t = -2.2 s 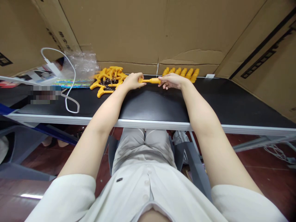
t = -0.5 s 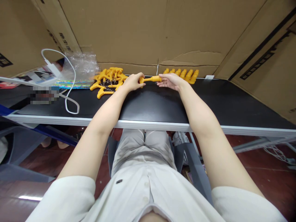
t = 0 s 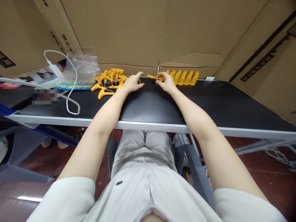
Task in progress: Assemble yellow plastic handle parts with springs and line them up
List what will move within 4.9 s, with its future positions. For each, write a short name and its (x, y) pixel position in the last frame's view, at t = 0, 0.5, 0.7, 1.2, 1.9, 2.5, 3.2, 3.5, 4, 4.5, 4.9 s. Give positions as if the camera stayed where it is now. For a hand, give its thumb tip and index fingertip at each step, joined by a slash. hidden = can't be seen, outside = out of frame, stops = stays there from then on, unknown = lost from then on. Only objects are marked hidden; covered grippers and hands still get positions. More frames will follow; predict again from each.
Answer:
yellow corkscrew with sleeve fitted: (156, 78) (154, 79) (157, 78) (160, 78) (162, 78) stops
yellow T-handle with metal spiral: hidden hidden hidden hidden hidden hidden hidden hidden (120, 79) (116, 54) (134, 74)
yellow plastic sleeve: hidden hidden hidden hidden hidden hidden (170, 87) (168, 87) (168, 87) (167, 87) (163, 80)
left hand: (142, 85)/(144, 75) (142, 84)/(143, 78) (142, 84)/(143, 79) (142, 84)/(143, 79) (142, 84)/(143, 79) (141, 84)/(143, 79) (125, 81)/(126, 79) (122, 87)/(122, 83) (122, 87)/(121, 83) (122, 58)/(116, 47) (136, 68)/(134, 66)
right hand: (154, 82)/(156, 76) (156, 86)/(152, 83) (158, 85)/(155, 81) (161, 84)/(159, 80) (162, 84)/(161, 81) (159, 78)/(161, 79) (165, 81)/(169, 79) (163, 83)/(167, 81) (165, 85)/(168, 81) (164, 85)/(167, 82) (162, 86)/(162, 81)

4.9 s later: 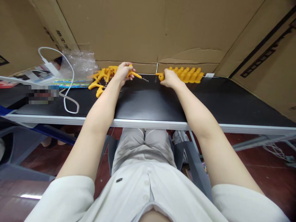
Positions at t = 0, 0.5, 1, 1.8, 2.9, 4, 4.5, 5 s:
yellow T-handle with metal spiral: (133, 72) (134, 73) (136, 74) (139, 80) stops
yellow plastic sleeve: (162, 77) (156, 82) (155, 80) stops
left hand: (134, 65)/(132, 63) (137, 68)/(135, 64) (137, 69)/(136, 65) (138, 85)/(140, 79) (139, 85)/(142, 79) (140, 84)/(141, 78) (140, 85)/(142, 79) (143, 84)/(142, 78)
right hand: (161, 84)/(160, 78) (158, 86)/(155, 82) (156, 85)/(154, 81) (155, 85)/(154, 79) (155, 69)/(155, 81) (154, 66)/(156, 83) (156, 78)/(157, 81) (156, 77)/(156, 81)

